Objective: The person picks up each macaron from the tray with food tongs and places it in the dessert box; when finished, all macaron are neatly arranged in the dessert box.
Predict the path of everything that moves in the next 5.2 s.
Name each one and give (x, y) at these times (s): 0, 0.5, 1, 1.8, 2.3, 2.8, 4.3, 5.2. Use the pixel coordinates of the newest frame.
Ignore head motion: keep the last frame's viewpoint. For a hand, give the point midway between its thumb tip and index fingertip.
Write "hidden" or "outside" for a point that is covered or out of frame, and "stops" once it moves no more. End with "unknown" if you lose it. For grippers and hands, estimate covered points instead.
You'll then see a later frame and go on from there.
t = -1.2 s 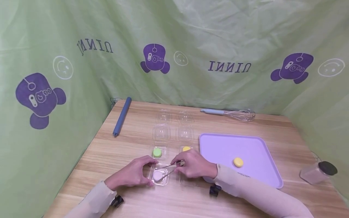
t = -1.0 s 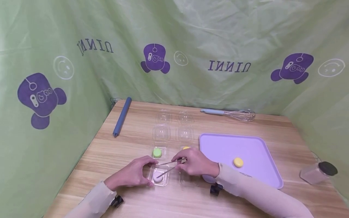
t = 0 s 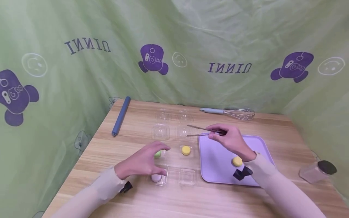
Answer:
metal food tongs: (206, 131) (239, 132) (252, 148) (253, 161) (253, 161) (253, 160) (231, 140) (204, 162)
yellow macaron: (237, 162) (237, 162) (237, 162) (238, 161) (238, 162) (238, 160) (213, 140) (190, 167)
left hand: (168, 162) (181, 171) (183, 174) stops
right hand: (208, 133) (241, 134) (256, 150) (257, 163) (256, 163) (257, 162) (234, 141) (207, 162)

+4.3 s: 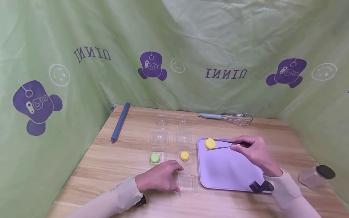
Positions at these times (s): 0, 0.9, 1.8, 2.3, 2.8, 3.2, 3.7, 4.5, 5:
metal food tongs: (228, 144) (202, 166) (197, 172) (197, 174) (200, 172) (218, 144) (251, 125) (275, 140) (275, 146)
yellow macaron: (210, 144) (188, 171) (185, 178) stops
left hand: (181, 182) (181, 181) (181, 182) (181, 181) (181, 182) (181, 181) (180, 176) (175, 166) (164, 151)
right hand: (231, 145) (205, 166) (201, 174) (201, 175) (207, 171) (219, 147) (255, 128) (280, 141) (279, 147)

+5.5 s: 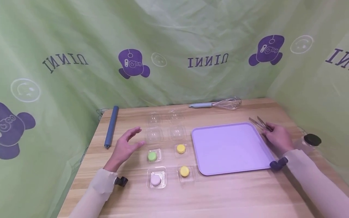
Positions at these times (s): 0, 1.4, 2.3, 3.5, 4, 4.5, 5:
metal food tongs: (262, 126) (258, 132) stops
clear plastic dome lid: (154, 118) (154, 118) (154, 118) (150, 119) (150, 117) (150, 117) (147, 116)
left hand: (141, 136) (134, 114) (141, 115) (146, 119) (146, 116) (146, 111) (145, 112)
right hand: (267, 127) (198, 94) (157, 112) (155, 119) (154, 115) (152, 115) (152, 111)

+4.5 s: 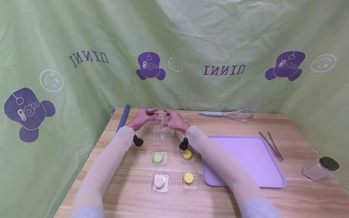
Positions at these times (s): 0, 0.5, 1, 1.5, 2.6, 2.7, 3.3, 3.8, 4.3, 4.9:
clear plastic dome lid: (161, 119) (159, 117) (159, 121) (161, 130) (158, 154) stops
left hand: (158, 113) (157, 113) (156, 119) (156, 129) (155, 155) (155, 156) (156, 156) (156, 157) (156, 157) (151, 128)
right hand: (163, 117) (164, 113) (162, 120) (168, 126) (162, 155) (162, 155) (162, 156) (162, 156) (162, 157) (168, 127)

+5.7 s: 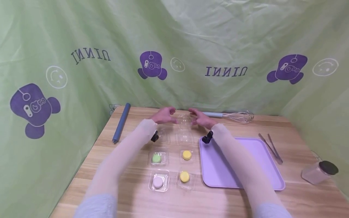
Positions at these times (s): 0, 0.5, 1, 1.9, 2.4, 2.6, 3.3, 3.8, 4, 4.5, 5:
clear plastic dome lid: (184, 121) (184, 120) (184, 114) (180, 118) (179, 118) (178, 116) (186, 132) (189, 142) (187, 146) (187, 151) (187, 152)
left hand: (177, 116) (180, 119) (178, 108) (176, 117) (174, 117) (172, 115) (181, 132) (185, 143) (185, 147) (184, 153) (184, 156)
right hand: (190, 117) (187, 120) (186, 112) (185, 118) (183, 118) (186, 114) (192, 129) (193, 143) (192, 148) (191, 153) (190, 155)

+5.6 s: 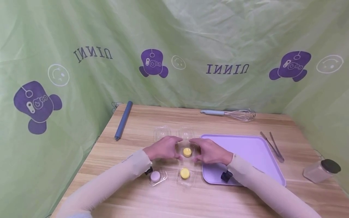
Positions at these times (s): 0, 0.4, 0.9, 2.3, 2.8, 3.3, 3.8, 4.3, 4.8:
clear plastic dome lid: (162, 133) (162, 133) (162, 133) (163, 120) (158, 129) (159, 132) (159, 148) (157, 168) (157, 173)
left hand: (182, 150) (165, 125) (154, 130) (154, 118) (157, 125) (157, 130) (155, 149) (157, 170) (154, 178)
right hand: (192, 151) (189, 127) (167, 127) (165, 119) (165, 129) (164, 130) (161, 146) (159, 166) (158, 174)

